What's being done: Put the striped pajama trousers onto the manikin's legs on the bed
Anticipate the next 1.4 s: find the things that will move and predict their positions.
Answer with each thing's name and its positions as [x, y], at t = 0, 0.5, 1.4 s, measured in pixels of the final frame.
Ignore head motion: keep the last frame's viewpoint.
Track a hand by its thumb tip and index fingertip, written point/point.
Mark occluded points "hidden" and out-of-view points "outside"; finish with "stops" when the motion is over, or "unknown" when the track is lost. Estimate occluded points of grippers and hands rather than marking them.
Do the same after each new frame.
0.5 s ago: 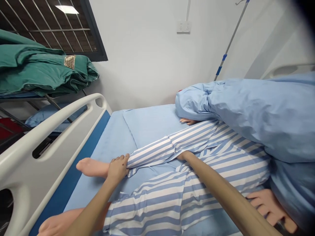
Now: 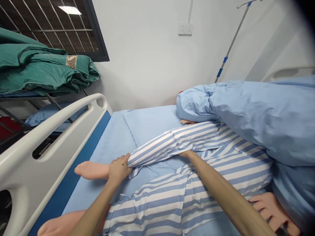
manikin leg in striped pajamas: [168, 144] [180, 125] [181, 125]
left hand: [128, 166]/[130, 155] [146, 157]/[143, 146] [145, 159]/[143, 146]

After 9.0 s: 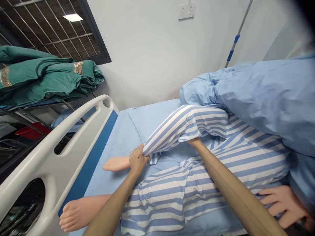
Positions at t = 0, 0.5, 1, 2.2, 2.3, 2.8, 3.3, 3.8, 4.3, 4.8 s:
manikin leg in striped pajamas: [181, 122] [173, 140] [173, 144] [172, 151] stops
manikin leg in striped pajamas: [185, 190] [185, 190] [185, 190] [182, 193] [180, 192] [186, 187] [185, 185] [189, 180] [188, 177] [210, 165]
left hand: [146, 155]/[144, 144] [134, 163]/[134, 151] [126, 166]/[132, 154] [131, 207]/[136, 191] [125, 214]/[133, 192] [127, 212]/[136, 191] [123, 209]/[130, 191] [112, 200]/[125, 181] [119, 209]/[129, 188] [146, 202]/[148, 181]

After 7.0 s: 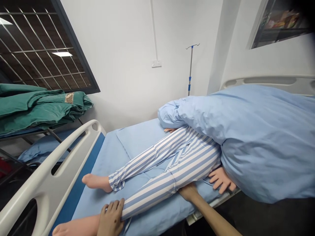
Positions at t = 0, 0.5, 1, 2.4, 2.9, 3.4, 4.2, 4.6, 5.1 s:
manikin leg in striped pajamas: [171, 182] [173, 178] [180, 167] [191, 157] [188, 161] [175, 182] [184, 162] [188, 155] [190, 154]
right hand: [179, 188]/[176, 185] [183, 187]/[178, 184] [187, 179]/[182, 172] [192, 169]/[188, 168] [191, 175]/[186, 173] [183, 193]/[182, 195] [189, 177]/[182, 174] [187, 168]/[181, 162] [188, 168]/[183, 162]

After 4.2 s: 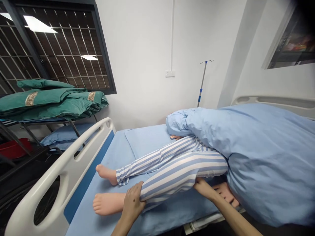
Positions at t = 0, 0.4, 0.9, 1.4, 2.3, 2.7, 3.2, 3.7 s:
manikin leg in striped pajamas: [188, 168] [194, 162] [195, 162] [191, 167] [180, 177] [176, 185] stops
left hand: [139, 202]/[143, 183] [148, 193]/[149, 176] [150, 191]/[153, 177] [143, 194]/[148, 181] [125, 201]/[133, 187] [119, 209]/[128, 196] [116, 210]/[125, 195] [117, 209]/[125, 195]
right hand: [192, 183]/[185, 180] [192, 173]/[186, 167] [192, 173]/[187, 168] [192, 180]/[185, 176] [184, 188]/[180, 182] [182, 197]/[180, 190] [180, 196]/[179, 192] [179, 197]/[178, 193]

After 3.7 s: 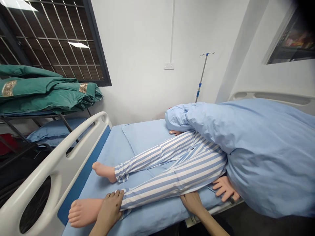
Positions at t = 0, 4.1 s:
left hand: [116, 209]/[124, 193] [90, 204]/[91, 202]

